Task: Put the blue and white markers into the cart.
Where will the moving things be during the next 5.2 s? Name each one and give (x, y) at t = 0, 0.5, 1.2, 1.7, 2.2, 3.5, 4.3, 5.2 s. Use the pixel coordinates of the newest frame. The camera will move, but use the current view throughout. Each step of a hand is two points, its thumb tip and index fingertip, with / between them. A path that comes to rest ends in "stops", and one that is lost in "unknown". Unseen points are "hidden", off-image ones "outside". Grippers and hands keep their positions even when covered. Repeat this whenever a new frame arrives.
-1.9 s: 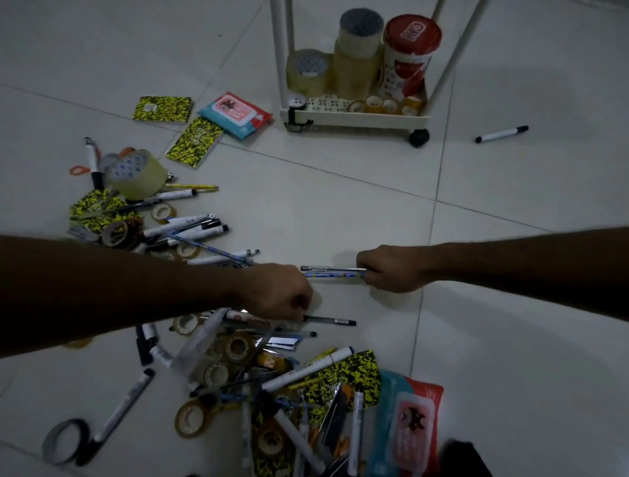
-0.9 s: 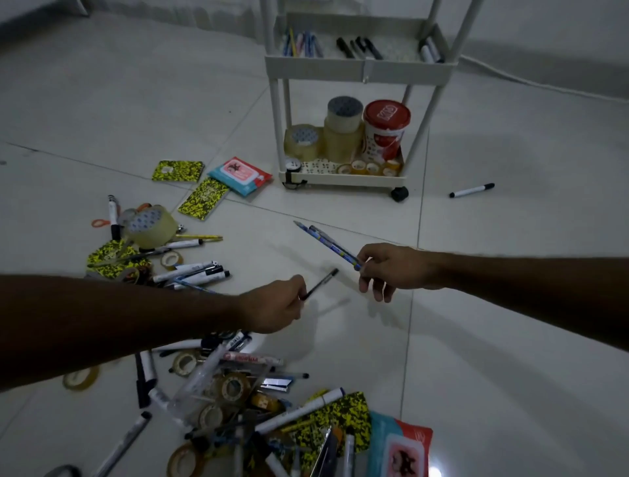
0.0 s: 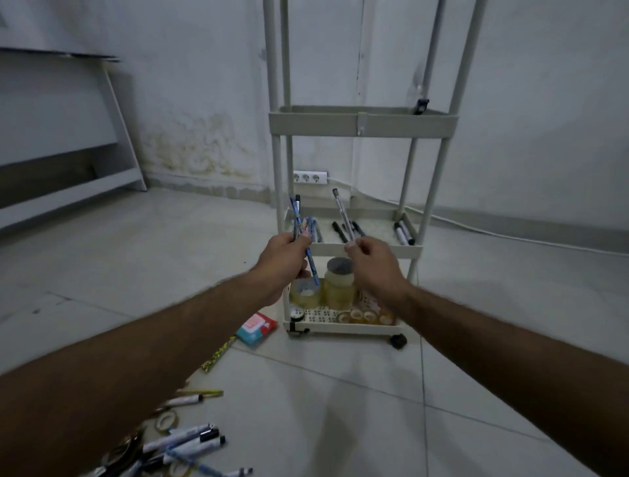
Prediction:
blue patterned pencil: (306, 244) (321, 233) (320, 233) (332, 232) (338, 225) hidden hidden hidden
clear pen with dark tip: (344, 215) (369, 233) hidden hidden hidden hidden hidden hidden
black pen: (298, 224) (317, 215) (316, 218) (329, 222) (314, 225) (341, 210) (355, 230) hidden
left hand: (308, 232)/(312, 247) (326, 225)/(324, 236) (325, 225)/(326, 233) (336, 227)/(340, 242) (314, 229)/(326, 229) (318, 216)/(313, 219) (302, 226)/(284, 209) (222, 424)/(225, 414)
right hand: (351, 242)/(345, 255) (367, 233)/(381, 238) (334, 235)/(354, 230) (338, 222)/(337, 235) (339, 216)/(336, 226) (340, 209)/(339, 212) (358, 222)/(364, 226) (253, 440)/(254, 431)

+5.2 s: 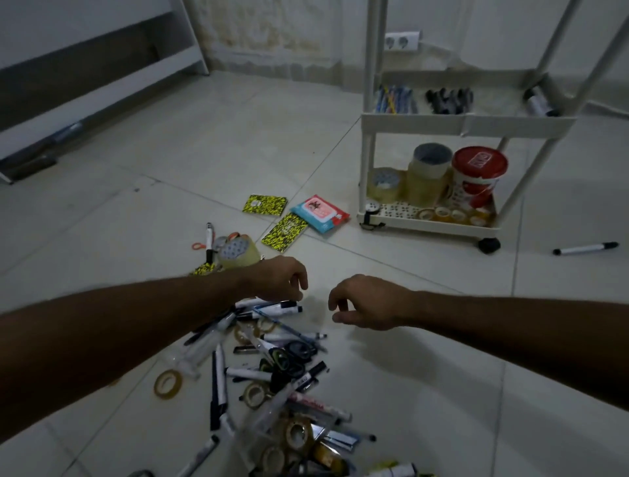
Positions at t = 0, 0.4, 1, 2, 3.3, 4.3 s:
white marker with black cap: (278, 311) (278, 311) (279, 307) (335, 266) (520, 86) (511, 95)
white marker with black cap: hidden hidden hidden (288, 272) (457, 115) (426, 127)
left hand: (300, 297)/(303, 289) (278, 306)/(280, 294) (278, 268)/(273, 273) (291, 278)/(281, 280) (458, 81)/(461, 98) (433, 94)/(445, 102)
right hand: (332, 314)/(331, 307) (304, 309)/(303, 301) (301, 300)/(303, 297) (357, 279)/(361, 278) (529, 99)/(535, 95) (539, 86)/(533, 87)

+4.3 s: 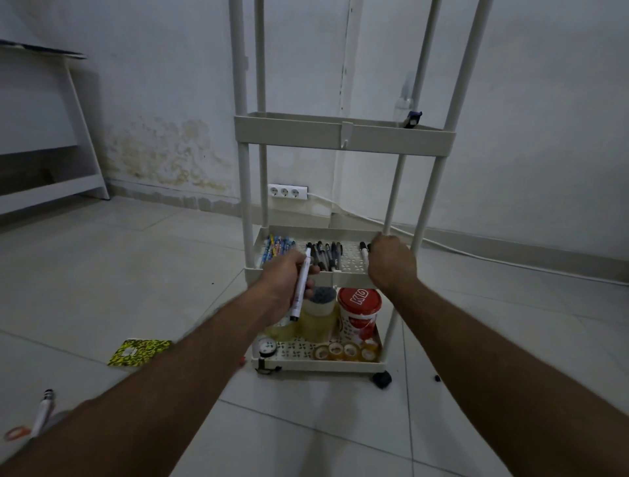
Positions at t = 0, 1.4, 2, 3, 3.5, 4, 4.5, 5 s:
white marker with black cap: outside outside outside outside outside (136, 465) (324, 272) (352, 243)
white marker with black cap: outside outside outside outside outside outside (319, 294) (350, 263)
pair of white markers: hidden hidden hidden outside outside (236, 425) (372, 256) (388, 244)
left hand: (303, 258)/(314, 263) (256, 301)/(249, 262) outside outside outside outside (329, 279)/(323, 299) (359, 250)/(348, 261)
right hand: (381, 252)/(378, 251) (310, 298)/(316, 303) outside outside outside (251, 451)/(259, 456) (371, 274)/(371, 285) (387, 250)/(384, 255)

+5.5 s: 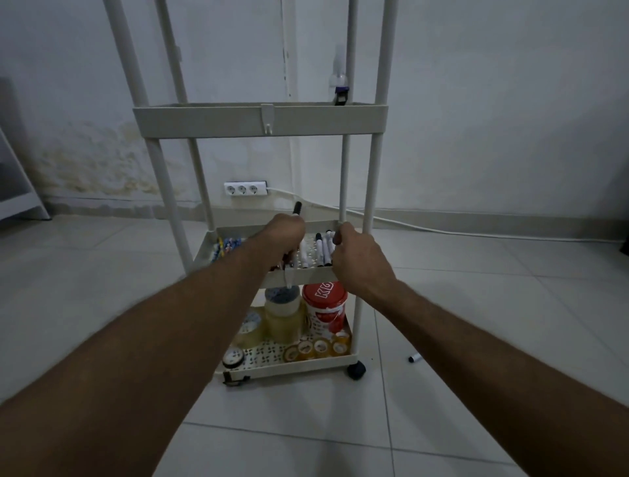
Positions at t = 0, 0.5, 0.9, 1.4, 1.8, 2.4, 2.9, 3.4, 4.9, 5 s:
white marker with black cap: (294, 221) (322, 245) (338, 248) hidden hidden hidden hidden hidden hidden hidden
white marker with black cap: (288, 266) (288, 273) (289, 273) (324, 244) (338, 247) hidden hidden hidden hidden hidden
white marker with black ends: (416, 358) (416, 358) (416, 358) (429, 346) (427, 346) (386, 221) (342, 235) hidden hidden hidden
left hand: (297, 219)/(299, 236) (313, 238)/(311, 243) (317, 242)/(319, 242) (339, 243)/(333, 240) (337, 239)/(337, 240) (342, 245)/(335, 239) (346, 246)/(339, 243) (348, 245)/(350, 244) outside outside
right hand: (339, 241)/(337, 239) (338, 261)/(334, 255) (390, 286)/(383, 285) (412, 354)/(406, 345) (412, 359)/(415, 362) (386, 230)/(383, 226) (369, 216)/(351, 236) (379, 219)/(361, 239) outside outside

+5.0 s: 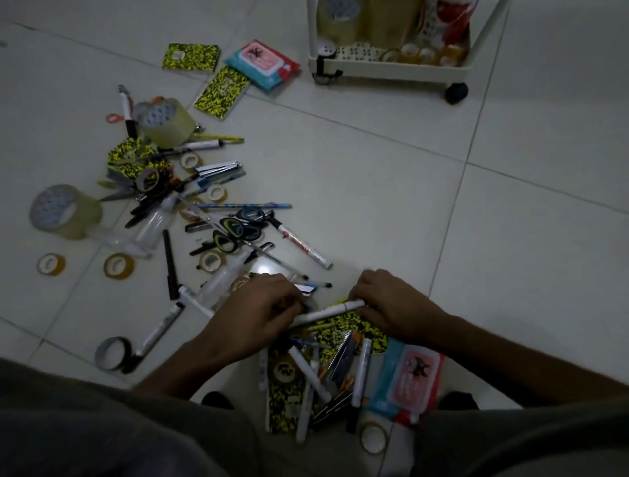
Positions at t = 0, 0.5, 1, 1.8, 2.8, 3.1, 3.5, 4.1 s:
white marker with purple end: (327, 313) (407, 276) (403, 308) (428, 287) (420, 215) (482, 152) outside outside
white marker with black cap: (360, 382) (360, 382) (359, 392) (387, 324) (365, 215) (446, 68) outside outside
white marker with yellow end: (307, 401) (307, 401) (307, 401) (308, 404) (294, 271) (387, 75) outside outside
left hand: (301, 307)/(306, 301) (322, 346)/(314, 338) (312, 349)/(307, 341) (311, 368)/(321, 354) (252, 268)/(256, 250) (335, 79)/(329, 82) outside outside
right hand: (355, 310)/(353, 305) (405, 238)/(398, 246) (375, 370)/(360, 361) (395, 307)/(389, 300) (385, 240)/(383, 233) (446, 96)/(438, 114) outside outside

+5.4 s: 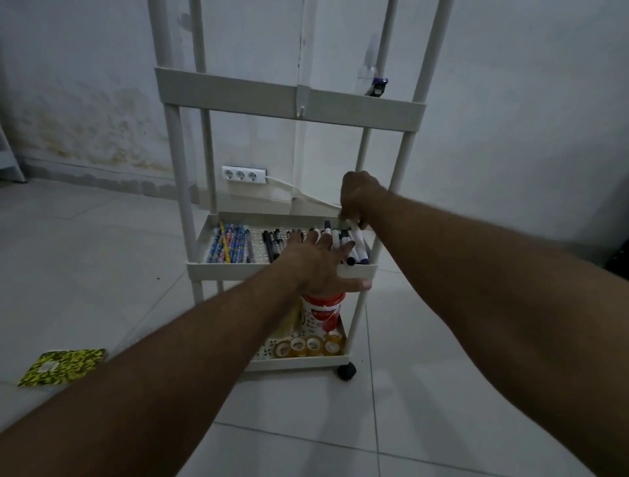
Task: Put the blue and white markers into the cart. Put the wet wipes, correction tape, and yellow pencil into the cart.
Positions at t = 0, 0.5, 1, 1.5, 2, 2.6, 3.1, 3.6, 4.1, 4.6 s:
left hand: (366, 282)/(351, 237) (354, 259)/(356, 249) (352, 280)/(353, 257) outside outside outside outside outside outside outside
right hand: (337, 221)/(348, 205) (353, 216)/(355, 212) (356, 265)/(344, 258) outside outside outside outside outside outside outside

